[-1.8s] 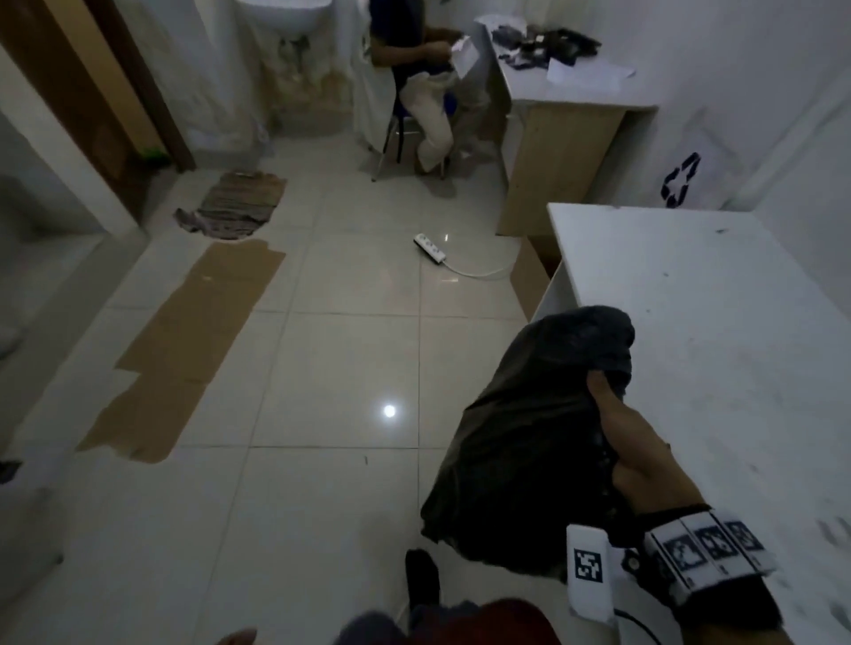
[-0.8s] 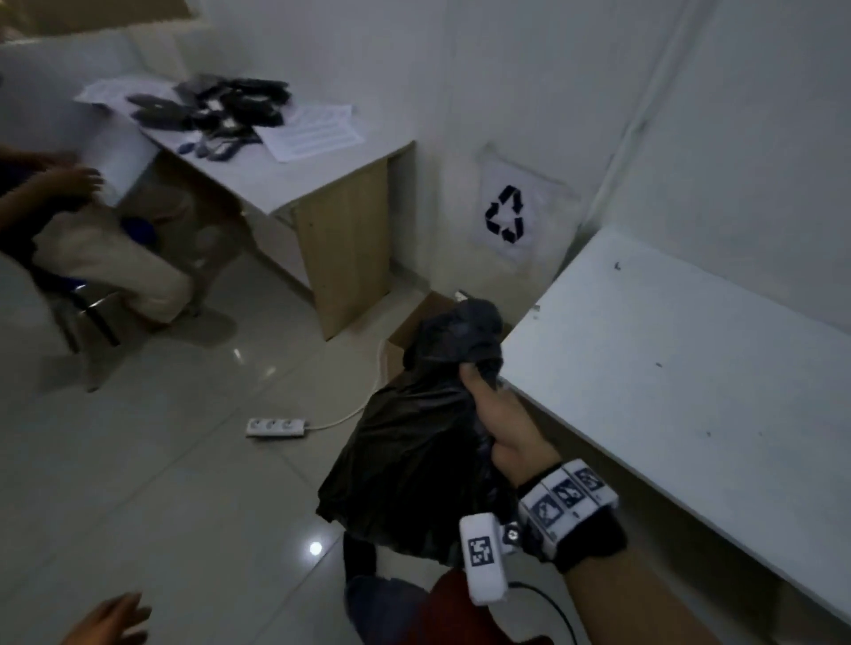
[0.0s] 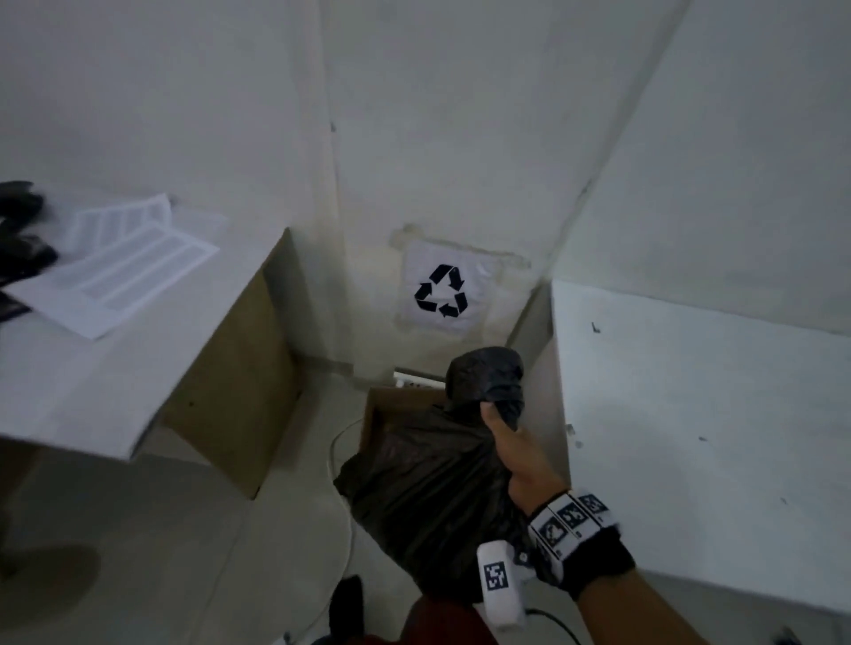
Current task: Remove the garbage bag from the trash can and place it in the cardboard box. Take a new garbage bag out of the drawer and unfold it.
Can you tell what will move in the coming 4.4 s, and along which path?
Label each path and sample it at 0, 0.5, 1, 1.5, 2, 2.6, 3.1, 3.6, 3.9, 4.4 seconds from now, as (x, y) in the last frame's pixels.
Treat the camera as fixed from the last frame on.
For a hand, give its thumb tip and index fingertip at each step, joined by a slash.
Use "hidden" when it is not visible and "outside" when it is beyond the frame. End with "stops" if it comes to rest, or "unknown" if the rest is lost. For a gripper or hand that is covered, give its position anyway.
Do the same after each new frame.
open brown cardboard box: (399, 415) (399, 415) (399, 415) (399, 415) (420, 440) (414, 448) (417, 458) stops

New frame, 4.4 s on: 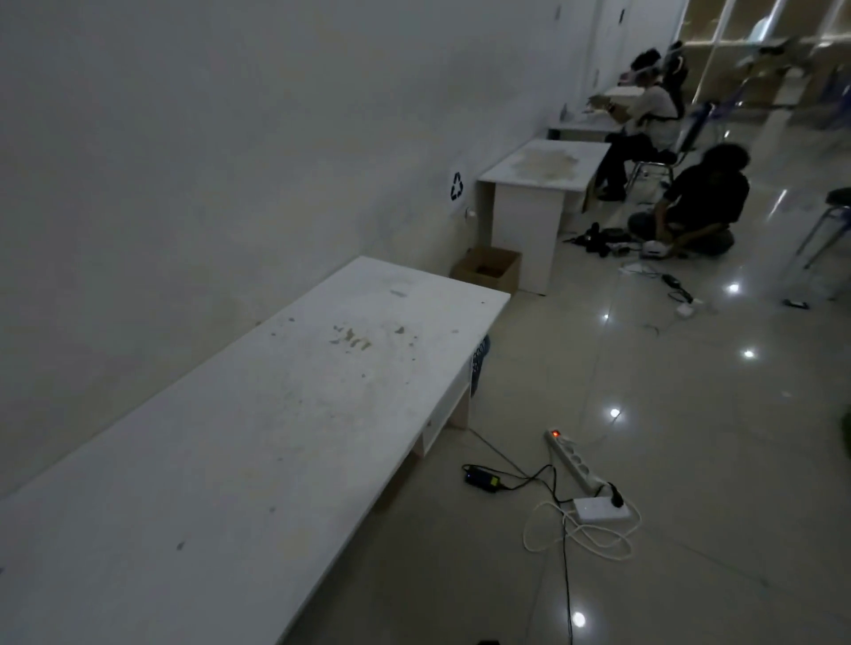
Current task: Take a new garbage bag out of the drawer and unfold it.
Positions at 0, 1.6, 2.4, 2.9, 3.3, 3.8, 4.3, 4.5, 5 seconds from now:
white desk drawer: (447, 403) (447, 403) (447, 403) (427, 345) (459, 353) (498, 367) stops
empty black garbage bag: hidden hidden hidden hidden hidden (485, 366) (485, 366) (485, 366) (501, 357)

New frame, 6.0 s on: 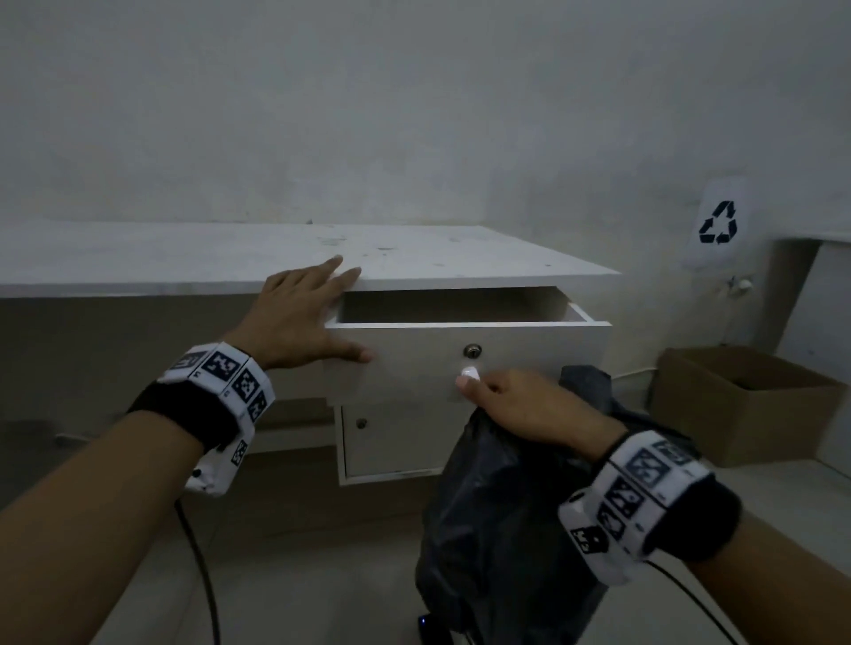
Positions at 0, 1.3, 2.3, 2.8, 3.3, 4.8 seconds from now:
white desk drawer: (469, 362) (447, 312) hidden hidden hidden hidden
empty black garbage bag: (512, 519) (413, 402) outside outside (241, 153) (295, 185)
left hand: (377, 353)/(358, 268) (369, 338)/(353, 270) (259, 24)/(236, 77) outside (193, 187)/(185, 203) (249, 208)/(236, 236)
right hand: (455, 375)/(485, 417) (432, 307)/(451, 313) (368, 25)/(393, 32) outside (290, 175)/(295, 185) (344, 182)/(367, 216)

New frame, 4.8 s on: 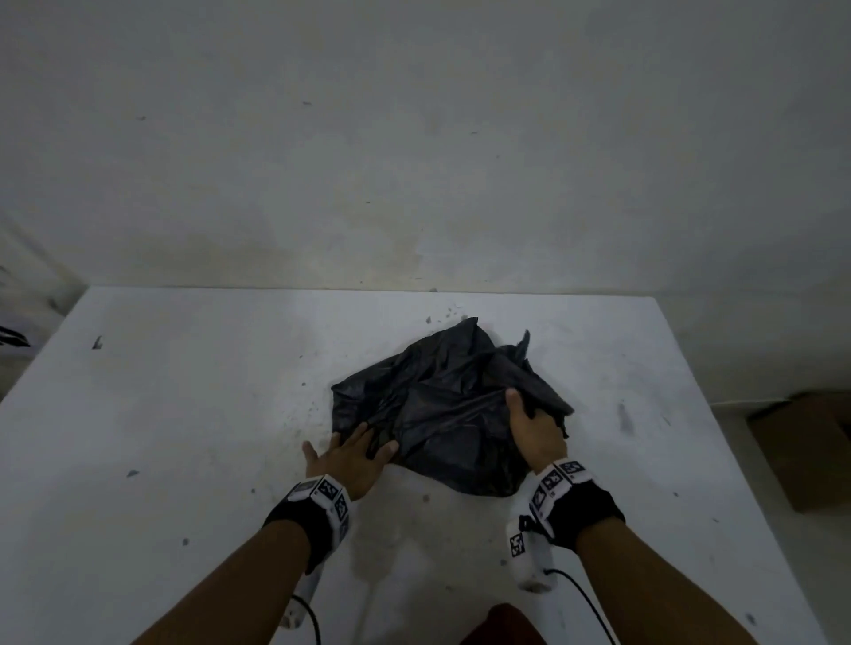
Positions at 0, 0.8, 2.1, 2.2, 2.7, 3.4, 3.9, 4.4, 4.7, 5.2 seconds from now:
empty black garbage bag: (449, 410) (423, 414) (432, 387) (412, 392) (404, 409) (455, 417) (481, 406) (462, 423) (432, 441) (444, 450)
left hand: (396, 443)/(374, 427) (410, 401)/(414, 381) (401, 412)/(385, 410) (421, 398)/(407, 413) (466, 409)/(433, 415) (305, 396)/(286, 373) (379, 369)/(385, 354) (380, 364)/(378, 381) (315, 407)/(247, 391) (357, 475)/(335, 426)
right hand: (508, 387)/(524, 399) (469, 385)/(471, 357) (463, 433)/(488, 447) (446, 416)/(465, 451) (451, 424)/(476, 415) (527, 418)/(556, 416) (560, 355)/(579, 323) (470, 384)/(446, 368) (483, 445)/(489, 407) (516, 450)/(517, 412)

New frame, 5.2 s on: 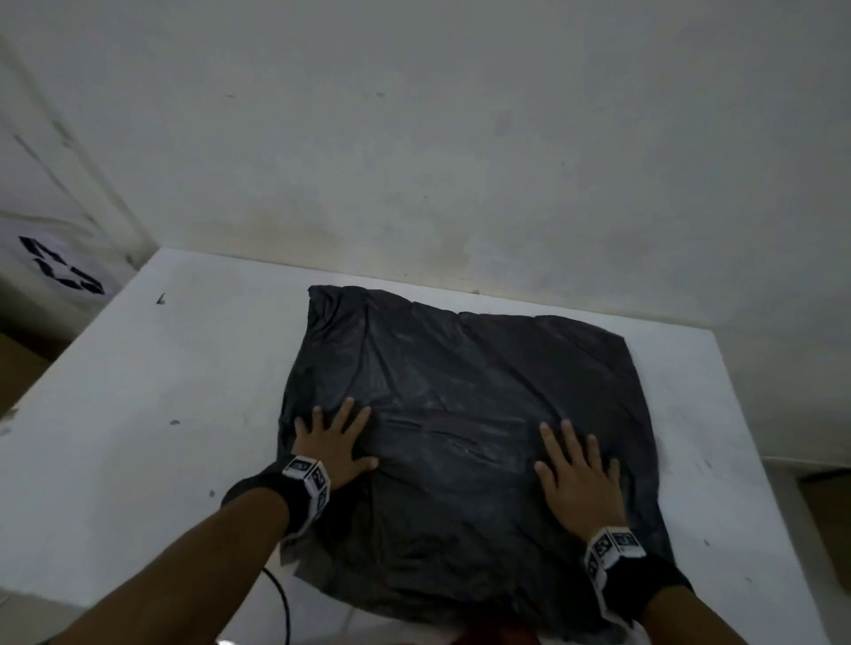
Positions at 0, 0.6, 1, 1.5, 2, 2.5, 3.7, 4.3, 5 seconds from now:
empty black garbage bag: (465, 452) (457, 456) (429, 425) (416, 380) (436, 366) (463, 407) (439, 422) (459, 425) (487, 404)
left hand: (376, 461)/(362, 411) (467, 492)/(470, 472) (531, 531)/(518, 444) (450, 375)/(463, 368) (425, 320)/(434, 344) (340, 288)/(283, 272) (419, 450)/(422, 411) (339, 438)/(325, 382) (304, 394)/(268, 415)
right hand: (539, 465)/(546, 427) (592, 496)/(657, 466) (555, 398)/(571, 382) (485, 381)/(493, 365) (509, 327)/(504, 323) (577, 318)/(627, 312) (469, 460)/(476, 422) (518, 434)/(525, 418) (507, 439)/(510, 416)

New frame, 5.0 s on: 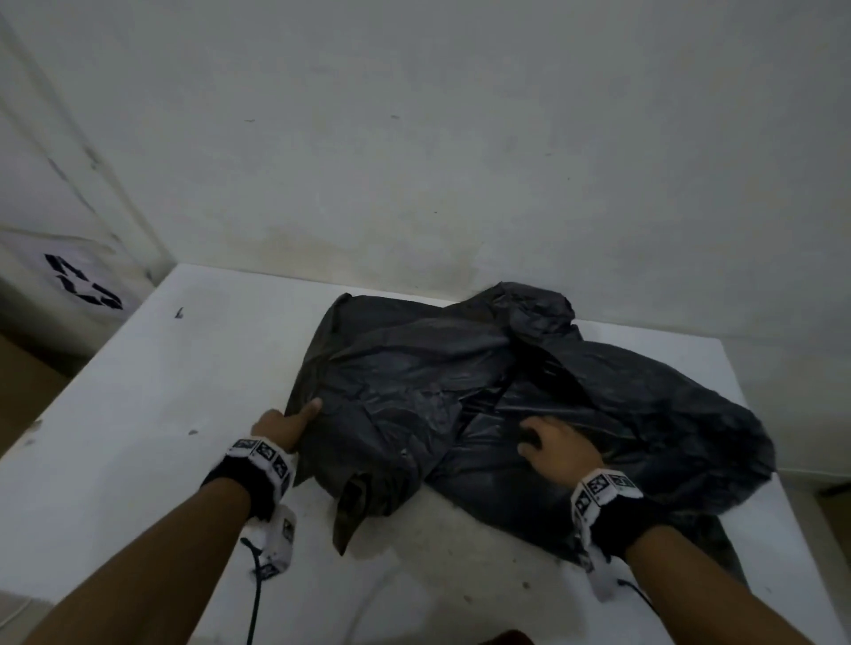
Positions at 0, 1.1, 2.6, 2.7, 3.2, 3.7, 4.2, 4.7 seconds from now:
empty black garbage bag: (499, 412) (513, 389) (520, 425) (498, 416) (529, 408) (549, 371) (537, 294) (508, 254)
left hand: (320, 403)/(284, 425) (400, 273)/(434, 285) (456, 242)/(474, 305) (413, 245)/(452, 312) (436, 325)/(417, 367) (458, 282)/(498, 305) (449, 127)/(501, 165) (331, 68)/(418, 106)
right hand: (519, 447)/(521, 424) (591, 250)/(521, 264) (526, 283)/(532, 291) (580, 274)/(545, 295) (637, 224)/(583, 248) (647, 227)/(574, 228) (597, 159)/(572, 214) (770, 115)/(667, 165)

